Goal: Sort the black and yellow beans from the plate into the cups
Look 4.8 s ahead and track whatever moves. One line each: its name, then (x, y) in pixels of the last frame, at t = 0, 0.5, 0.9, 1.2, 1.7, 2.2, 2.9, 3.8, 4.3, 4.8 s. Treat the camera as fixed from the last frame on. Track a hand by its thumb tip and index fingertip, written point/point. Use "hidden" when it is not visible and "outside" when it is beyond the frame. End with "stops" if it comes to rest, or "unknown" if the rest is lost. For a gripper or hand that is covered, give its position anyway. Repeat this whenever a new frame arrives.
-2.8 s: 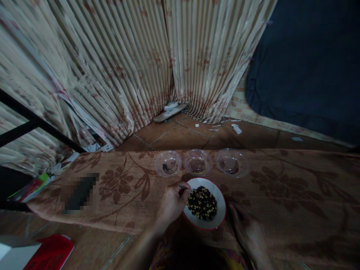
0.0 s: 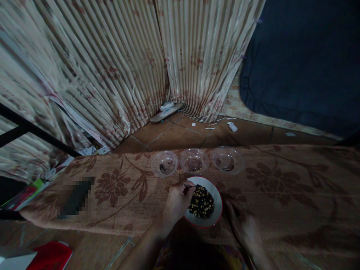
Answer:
metal tweezers: (189, 189) (189, 189) (189, 189) (189, 188) (186, 188) (180, 174) (184, 181) (188, 188) stops
left hand: (194, 188)/(198, 189) (193, 188)/(197, 190) (194, 188)/(197, 190) (193, 188)/(197, 190) (191, 187)/(193, 188) (186, 174)/(187, 175) (189, 180)/(191, 180) (192, 187)/(195, 189) stops

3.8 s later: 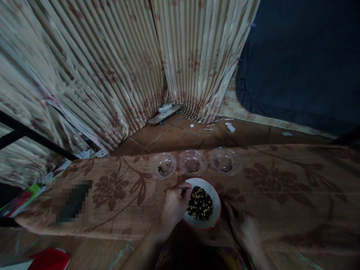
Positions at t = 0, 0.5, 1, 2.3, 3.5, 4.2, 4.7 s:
metal tweezers: (187, 190) (187, 190) (185, 189) (198, 165) (183, 190) stops
left hand: (190, 189)/(193, 190) (190, 189)/(194, 192) (189, 188)/(193, 191) (205, 167)/(206, 167) (187, 190)/(190, 189) stops

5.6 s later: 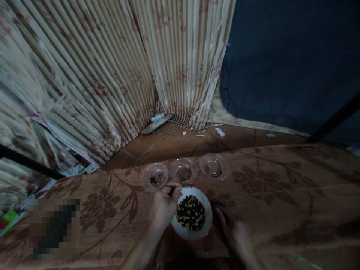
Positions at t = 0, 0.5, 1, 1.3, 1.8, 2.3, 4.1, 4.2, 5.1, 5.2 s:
metal tweezers: (177, 187) (203, 158) (176, 191) (173, 198) (175, 198) (176, 200) (138, 194) (145, 200) (172, 203) (173, 204)
left hand: (180, 186)/(182, 187) (206, 160)/(208, 161) (181, 190)/(182, 188) (178, 199)/(180, 197) (179, 199)/(181, 198) (181, 199)/(183, 199) (148, 191)/(148, 189) (155, 196)/(156, 194) (176, 202)/(179, 203) (176, 203)/(180, 204)

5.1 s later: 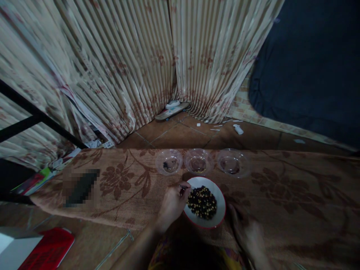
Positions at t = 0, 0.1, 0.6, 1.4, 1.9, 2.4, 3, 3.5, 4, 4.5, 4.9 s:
metal tweezers: (186, 189) (186, 189) (185, 189) (186, 188) (185, 188) (186, 188) (187, 189) (187, 189) (188, 189) (195, 178) (223, 154)
left hand: (189, 189)/(192, 190) (189, 189)/(193, 191) (189, 189)/(192, 191) (189, 189)/(193, 192) (189, 189)/(193, 191) (189, 188)/(192, 192) (190, 189)/(193, 191) (191, 189)/(194, 191) (191, 189)/(194, 193) (199, 179)/(201, 180) (227, 157)/(230, 158)

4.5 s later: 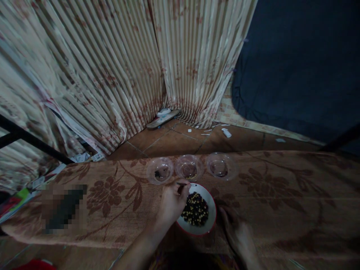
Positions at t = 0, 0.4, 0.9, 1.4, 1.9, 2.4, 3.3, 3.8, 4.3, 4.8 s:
metal tweezers: (184, 185) (210, 159) (180, 186) (178, 195) (179, 195) (179, 195) (183, 185) (211, 158) (179, 187) (180, 195)
left hand: (189, 186)/(191, 187) (213, 162)/(217, 163) (184, 185)/(185, 185) (182, 194)/(184, 196) (183, 195)/(186, 196) (183, 194)/(186, 196) (187, 185)/(189, 185) (213, 160)/(216, 161) (184, 186)/(186, 186) (185, 197)/(187, 197)

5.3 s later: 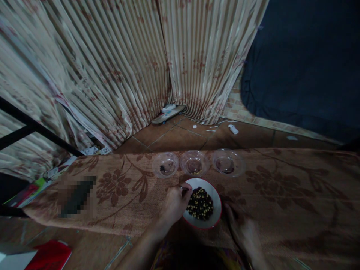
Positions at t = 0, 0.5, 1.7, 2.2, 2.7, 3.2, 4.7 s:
metal tweezers: (186, 190) (183, 187) (166, 184) (183, 190) (184, 191) (185, 191) (148, 169)
left hand: (190, 191)/(193, 191) (188, 188)/(190, 189) (173, 184)/(174, 183) (186, 192)/(190, 193) (187, 191)/(190, 192) (188, 192)/(191, 193) (154, 168)/(154, 168)

